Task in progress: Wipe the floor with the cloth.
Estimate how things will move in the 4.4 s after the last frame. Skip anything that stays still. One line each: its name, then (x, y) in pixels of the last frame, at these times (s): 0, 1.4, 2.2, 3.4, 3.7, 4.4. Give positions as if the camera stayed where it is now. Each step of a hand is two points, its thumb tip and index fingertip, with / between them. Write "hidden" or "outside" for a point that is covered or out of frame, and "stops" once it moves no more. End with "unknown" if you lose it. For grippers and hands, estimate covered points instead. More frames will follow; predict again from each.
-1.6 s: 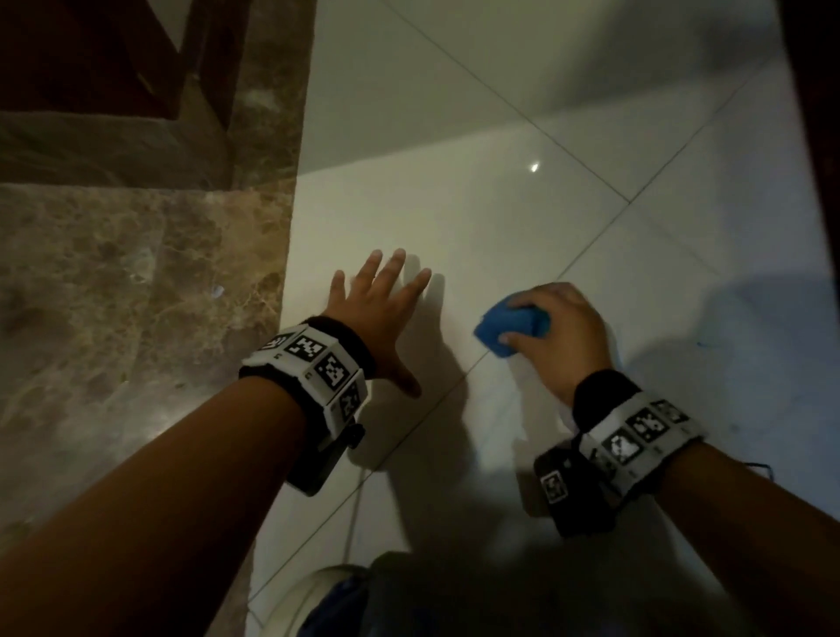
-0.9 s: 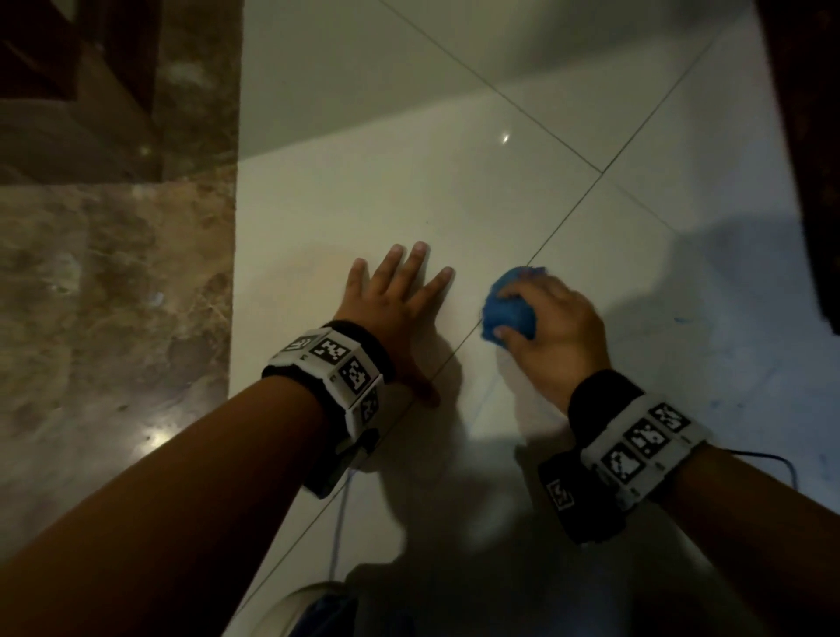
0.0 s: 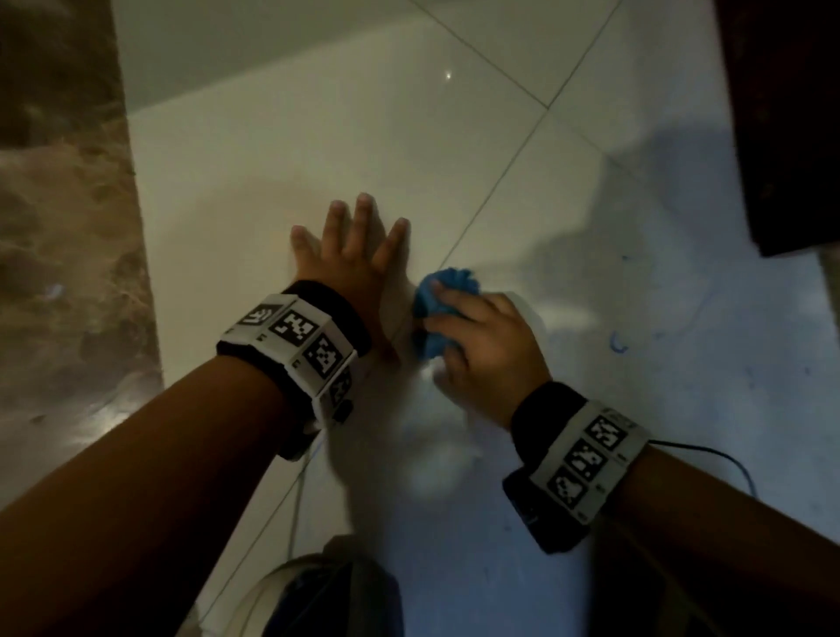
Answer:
blue cloth: (441, 311) (458, 312) (515, 277) (616, 225) (575, 247) (634, 247)
left hand: (402, 363)/(397, 218) (405, 360)/(424, 216) (492, 335)/(500, 203) (514, 330)/(510, 203) stops
right hand: (445, 341)/(427, 325) (476, 341)/(450, 325) (532, 300)/(502, 280) (618, 248)/(601, 225) (588, 265)/(557, 251) (635, 270)/(613, 259)

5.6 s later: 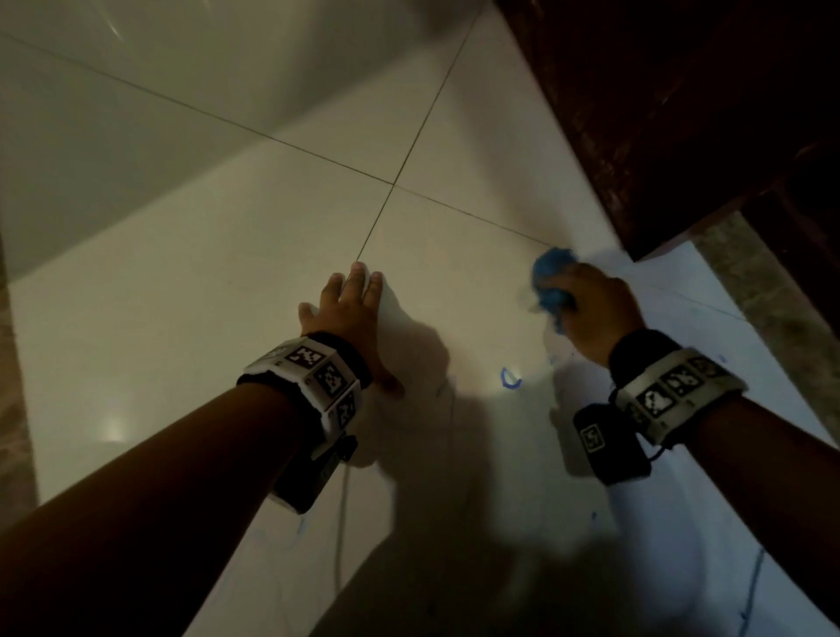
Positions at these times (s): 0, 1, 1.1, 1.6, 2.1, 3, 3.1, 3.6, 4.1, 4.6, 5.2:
blue cloth: (554, 284) (534, 273) (568, 269) (527, 280) (600, 284) (498, 271) (510, 259) (410, 298) (297, 343) (158, 407) (123, 597)
left hand: (399, 393)/(374, 271) (399, 392)/(371, 273) (400, 392)/(372, 274) (401, 394)/(373, 273) (402, 392)/(374, 273) (401, 390)/(373, 273) (402, 391)/(374, 274) (402, 391)/(370, 271) (281, 547)/(176, 448) (162, 625)/(55, 506) (159, 610)/(55, 502)
right hand: (563, 305)/(544, 287) (541, 289)/(523, 271) (571, 281)/(560, 264) (529, 297)/(513, 279) (601, 290)/(591, 273) (492, 287)/(490, 254) (506, 271)/(504, 252) (419, 321)/(401, 268) (299, 355)/(285, 332) (167, 429)/(139, 401) (154, 620)/(124, 610)

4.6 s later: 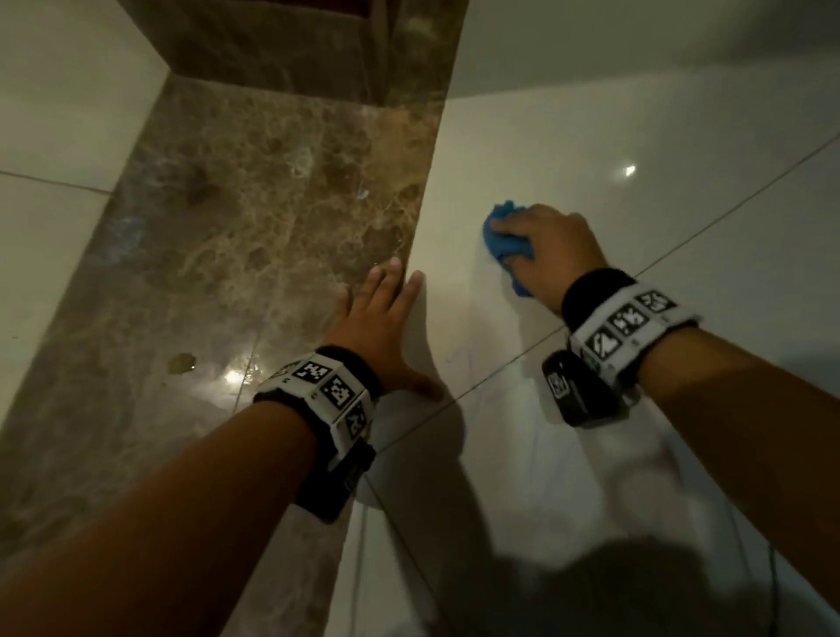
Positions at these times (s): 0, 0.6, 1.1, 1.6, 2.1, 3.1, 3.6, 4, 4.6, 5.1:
blue cloth: (507, 242) (438, 354) (459, 331) (462, 334) (456, 405) (535, 320) (515, 387) (516, 392) (550, 334) (528, 379)
left hand: (444, 392)/(415, 267) (443, 381)/(415, 264) (442, 387)/(415, 264) (437, 427)/(430, 290) (436, 425)/(431, 289) (446, 425)/(443, 285) (482, 442)/(496, 307) stops
right hand: (505, 261)/(493, 229) (459, 382)/(425, 363) (474, 349)/(442, 328) (477, 356)/(440, 334) (485, 429)/(445, 417) (538, 350)/(516, 307) (534, 412)/(498, 377) (532, 412)/(491, 374) (569, 362)/(535, 326) (556, 413)/(515, 371)

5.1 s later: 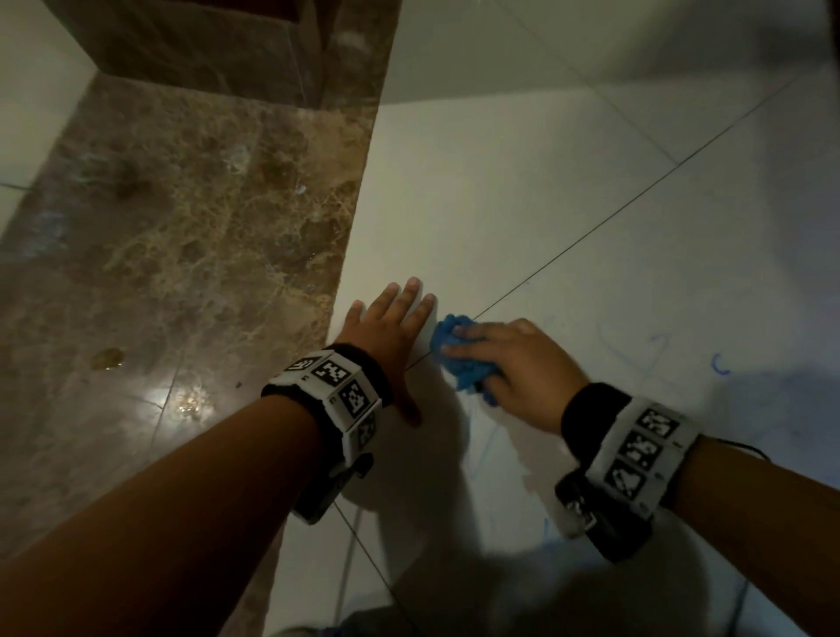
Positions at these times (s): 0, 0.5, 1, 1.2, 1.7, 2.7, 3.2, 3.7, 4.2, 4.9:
blue cloth: (462, 355) (551, 299) (536, 300) (502, 336) (469, 351) (470, 419) (506, 342) (540, 319) (520, 368) (560, 322)
left hand: (420, 418)/(430, 290) (418, 420)/(429, 291) (419, 420)/(430, 291) (419, 421)/(428, 292) (418, 419)/(428, 293) (419, 418)/(428, 294) (418, 419)/(428, 294) (423, 419)/(428, 293) (493, 415)/(500, 288) (485, 425)/(501, 300)
right hand: (489, 385)/(450, 348) (549, 316)/(536, 278) (535, 321)/(519, 282) (509, 352)/(484, 313) (488, 376)/(450, 343) (487, 427)/(446, 413) (510, 352)/(489, 317) (538, 337)/(522, 299) (526, 391)/(502, 352) (560, 340)/(544, 302)

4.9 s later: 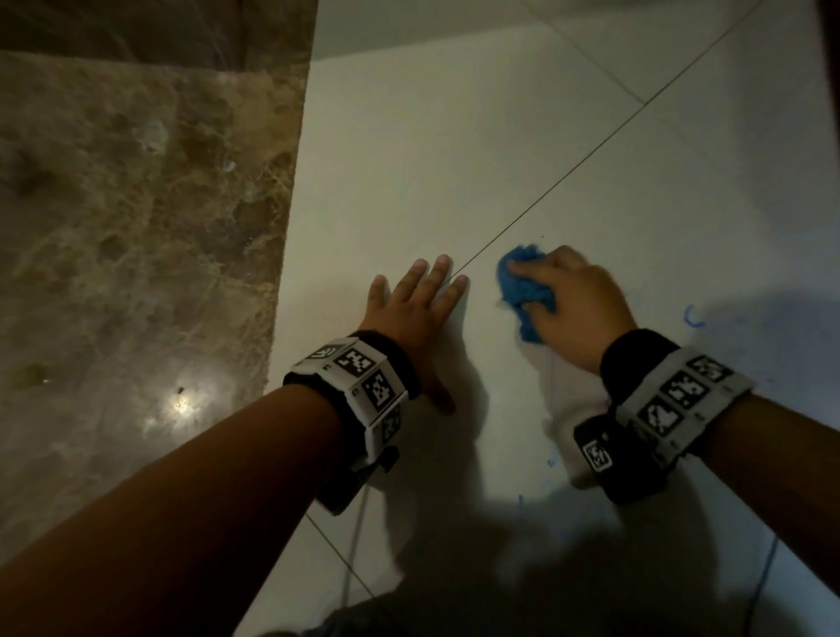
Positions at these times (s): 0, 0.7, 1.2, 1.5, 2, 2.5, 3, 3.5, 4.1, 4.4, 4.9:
blue cloth: (525, 288) (563, 230) (514, 253) (593, 217) (573, 229) (625, 252) (527, 244) (585, 250) (666, 223) (607, 251) (637, 259)
left hand: (453, 405)/(461, 270) (453, 406)/(461, 270) (454, 405)/(462, 271) (454, 406)/(460, 271) (454, 406)/(461, 270) (472, 393)/(476, 262) (537, 343)/(529, 205) (504, 345)/(557, 233) stops
right hand: (527, 307)/(507, 268) (571, 237)/(552, 207) (518, 270)/(500, 230) (598, 222)/(588, 188) (571, 239)/(563, 203) (620, 249)/(612, 221) (540, 256)/(520, 219) (587, 257)/(585, 226) (665, 224)/(663, 201) (602, 264)/(600, 226) (631, 268)/(637, 234)

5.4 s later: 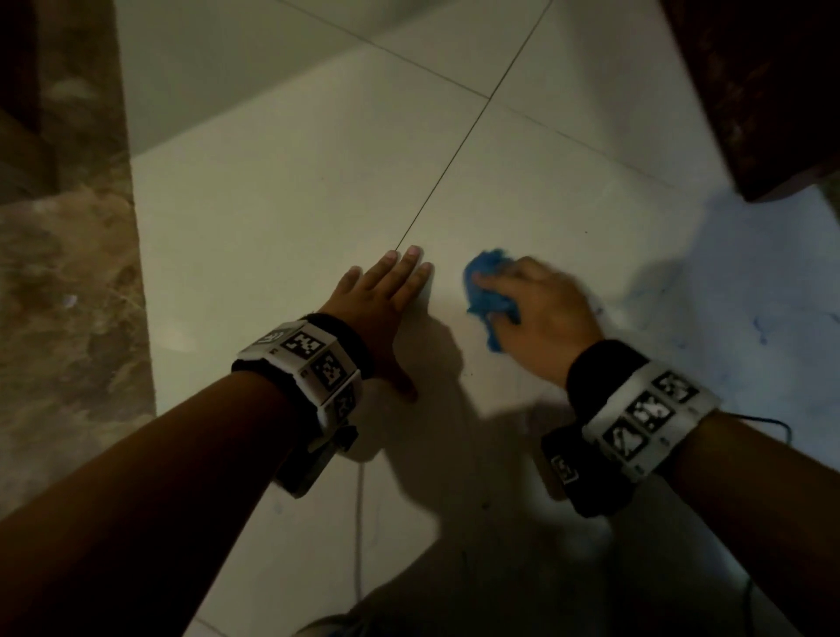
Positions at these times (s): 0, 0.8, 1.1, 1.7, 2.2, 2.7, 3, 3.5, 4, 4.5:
blue cloth: (490, 294) (545, 287) (537, 301) (490, 313) (510, 313) (514, 325) (523, 319) (561, 274) (610, 234) (539, 282)
left hand: (415, 392)/(426, 257) (417, 393)/(424, 263) (417, 394)/(423, 263) (421, 393)/(419, 265) (459, 376)/(443, 249) (480, 378)/(469, 251) stops
right hand: (491, 318)/(475, 287) (552, 304)/(542, 271) (544, 317)/(525, 287) (494, 333)/(475, 301) (515, 327)/(496, 295) (535, 340)/(502, 314) (532, 328)/(508, 308) (563, 287)/(545, 263) (607, 239)/(606, 215) (538, 313)/(522, 271)

